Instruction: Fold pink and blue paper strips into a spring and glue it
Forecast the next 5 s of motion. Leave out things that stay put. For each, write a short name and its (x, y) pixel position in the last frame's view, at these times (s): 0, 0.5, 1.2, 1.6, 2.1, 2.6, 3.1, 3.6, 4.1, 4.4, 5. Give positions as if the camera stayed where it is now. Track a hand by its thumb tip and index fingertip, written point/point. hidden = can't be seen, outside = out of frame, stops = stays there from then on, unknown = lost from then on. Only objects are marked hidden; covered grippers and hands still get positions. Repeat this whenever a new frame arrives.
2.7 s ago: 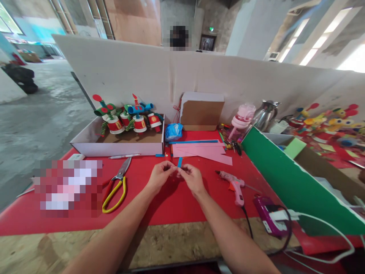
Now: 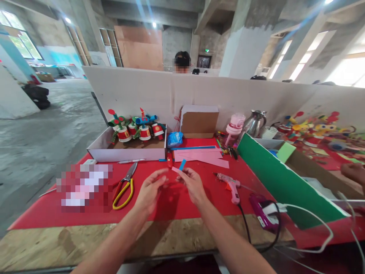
left hand: (167, 175)/(166, 173) (181, 177)/(178, 178) (179, 173)/(176, 177) (179, 174)/(176, 176) (180, 173)/(177, 175) (180, 174)/(176, 176) (180, 174)/(177, 175) (179, 174)/(176, 176) stops
right hand: (179, 168)/(180, 170) (178, 176)/(179, 176) (175, 173)/(176, 175) (174, 174)/(175, 174) (176, 173)/(177, 173) (175, 173)/(176, 174) (176, 172)/(178, 174) stops

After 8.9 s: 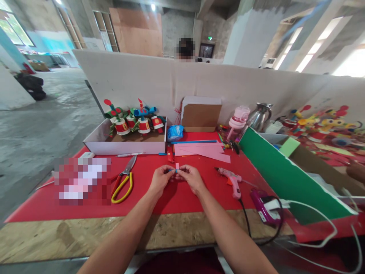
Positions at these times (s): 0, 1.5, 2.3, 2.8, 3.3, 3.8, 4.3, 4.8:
left hand: (178, 170)/(175, 171) (177, 170)/(179, 171) (177, 170)/(181, 167) (180, 169)/(179, 170) (178, 169)/(177, 171) (179, 168)/(176, 171) (177, 169)/(176, 173) (178, 169)/(177, 170)

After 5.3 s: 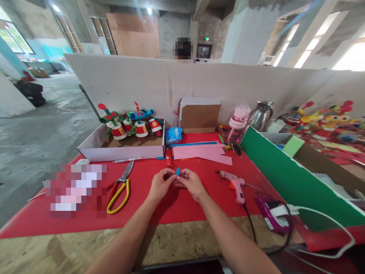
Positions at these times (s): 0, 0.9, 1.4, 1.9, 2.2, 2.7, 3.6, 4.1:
pink hot glue gun: (235, 182) (235, 182) (235, 182) (235, 182) (235, 182) (235, 182) (236, 182) (215, 181)
left hand: (176, 175)/(176, 175) (176, 177)/(181, 178) (176, 174)/(179, 172) (176, 174)/(175, 178) (177, 173)/(177, 174) (180, 176)/(179, 175) (180, 176)/(178, 177) (186, 175)/(183, 177)
right hand: (176, 177)/(179, 176) (180, 175)/(181, 174) (181, 174)/(181, 172) (178, 176)/(179, 174) (179, 174)/(180, 172) (178, 175)/(179, 173) (231, 187)/(234, 184) (218, 189)/(217, 184)

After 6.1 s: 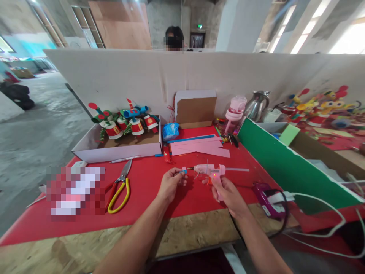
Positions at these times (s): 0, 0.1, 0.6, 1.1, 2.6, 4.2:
pink hot glue gun: (213, 173) (212, 173) (211, 175) (210, 175) (209, 175) (224, 168)
right hand: (211, 177)/(205, 182) (210, 178)/(204, 182) (209, 180)/(205, 185) (208, 180)/(204, 183) (206, 180)/(204, 182) (220, 173)/(224, 176)

